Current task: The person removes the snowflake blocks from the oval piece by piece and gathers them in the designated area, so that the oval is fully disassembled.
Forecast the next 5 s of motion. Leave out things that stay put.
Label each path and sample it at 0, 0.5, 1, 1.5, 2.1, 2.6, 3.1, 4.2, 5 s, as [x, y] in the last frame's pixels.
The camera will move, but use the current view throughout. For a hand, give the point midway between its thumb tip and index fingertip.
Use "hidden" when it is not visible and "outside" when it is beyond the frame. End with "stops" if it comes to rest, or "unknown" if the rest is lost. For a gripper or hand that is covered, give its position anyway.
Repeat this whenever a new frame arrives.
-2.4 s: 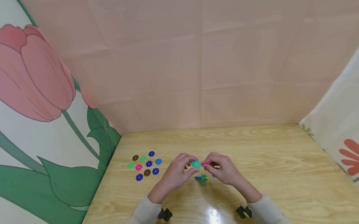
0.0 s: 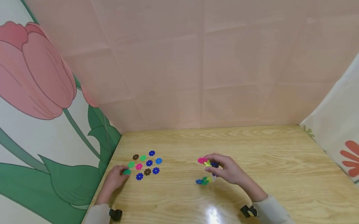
pink snowflake block: [202, 161] [201, 162] [196, 165] [196, 164] [196, 163] [193, 162] [175, 164] [133, 179] [132, 181]
left hand: [135, 172] [145, 163] [185, 163] [205, 166] [206, 165] [203, 164] [185, 165] [142, 179] [142, 180]

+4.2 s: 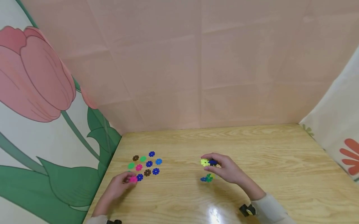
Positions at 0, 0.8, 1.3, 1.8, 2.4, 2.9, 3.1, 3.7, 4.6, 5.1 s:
yellow snowflake block: [205, 162] [205, 162] [201, 163] [198, 163] [199, 163] [199, 163] [197, 163] [163, 149] [143, 150] [143, 150]
dark blue snowflake block: [213, 162] [213, 162] [210, 163] [207, 163] [207, 164] [207, 163] [207, 164] [208, 158] [204, 161] [202, 162]
chain of linked snowflake blocks: [209, 178] [207, 179] [205, 180] [202, 177] [201, 177] [205, 177] [208, 180] [211, 180] stops
left hand: [142, 179] [143, 180] [174, 171] [200, 164] [208, 164] [209, 164] [207, 163] [172, 149] [150, 150] [150, 150]

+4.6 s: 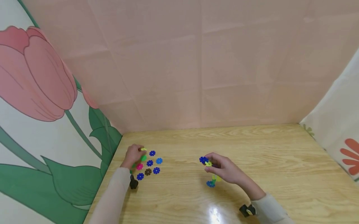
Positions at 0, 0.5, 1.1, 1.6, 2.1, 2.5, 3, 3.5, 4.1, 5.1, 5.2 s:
dark blue snowflake block: [204, 160] [202, 162] [200, 161] [198, 161] [196, 161] [195, 162] [190, 162] [175, 165] [162, 171] [153, 179] [153, 180]
left hand: [151, 149] [150, 149] [172, 146] [200, 158] [206, 163] [205, 165] [200, 164] [184, 165] [169, 171] [161, 181] [161, 180]

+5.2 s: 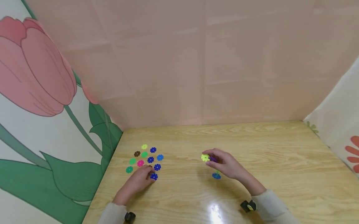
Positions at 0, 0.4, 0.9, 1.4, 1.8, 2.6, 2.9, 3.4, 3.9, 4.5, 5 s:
yellow snowflake block: [205, 157] [203, 159] [201, 161] [201, 160] [201, 160] [197, 162] [186, 167] [164, 174] [152, 177] [145, 183] [145, 183]
left hand: [162, 177] [176, 167] [202, 161] [210, 161] [210, 160] [206, 162] [195, 168] [173, 174] [161, 177] [154, 184] [154, 184]

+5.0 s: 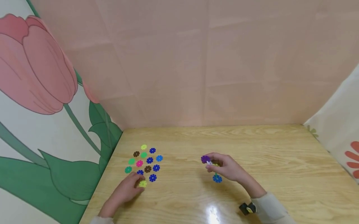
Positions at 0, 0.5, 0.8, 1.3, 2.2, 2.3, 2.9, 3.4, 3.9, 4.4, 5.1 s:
purple snowflake block: [206, 159] [203, 159] [200, 161] [198, 162] [197, 161] [197, 161] [183, 153] [167, 147] [164, 148] stops
white snowflake block: [209, 163] [207, 163] [206, 164] [205, 164] [204, 164] [204, 164] [205, 163] [205, 164] [205, 164] [204, 163] [201, 160]
chain of linked snowflake blocks: [217, 172] [215, 171] [215, 169] [213, 165] [212, 165] [212, 165] [213, 164] [213, 164] [213, 165] [212, 165] [210, 163]
left hand: [152, 185] [167, 174] [187, 168] [203, 162] [207, 164] [207, 164] [191, 153] [175, 146] [172, 148] [170, 147] [193, 150]

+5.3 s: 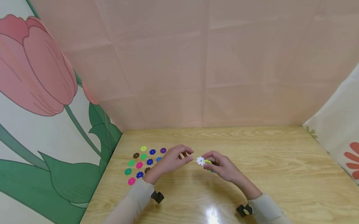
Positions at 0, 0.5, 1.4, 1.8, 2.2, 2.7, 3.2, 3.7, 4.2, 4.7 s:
white snowflake block: [200, 161] [199, 164] [197, 166] [189, 164] [178, 160] [171, 159] stops
left hand: [200, 156] [208, 166] [206, 168] [197, 165] [186, 162] [180, 161] [180, 158] [198, 157] [207, 163] [209, 165]
right hand: [210, 162] [209, 166] [211, 169] [214, 165] [214, 164] [211, 167] stops

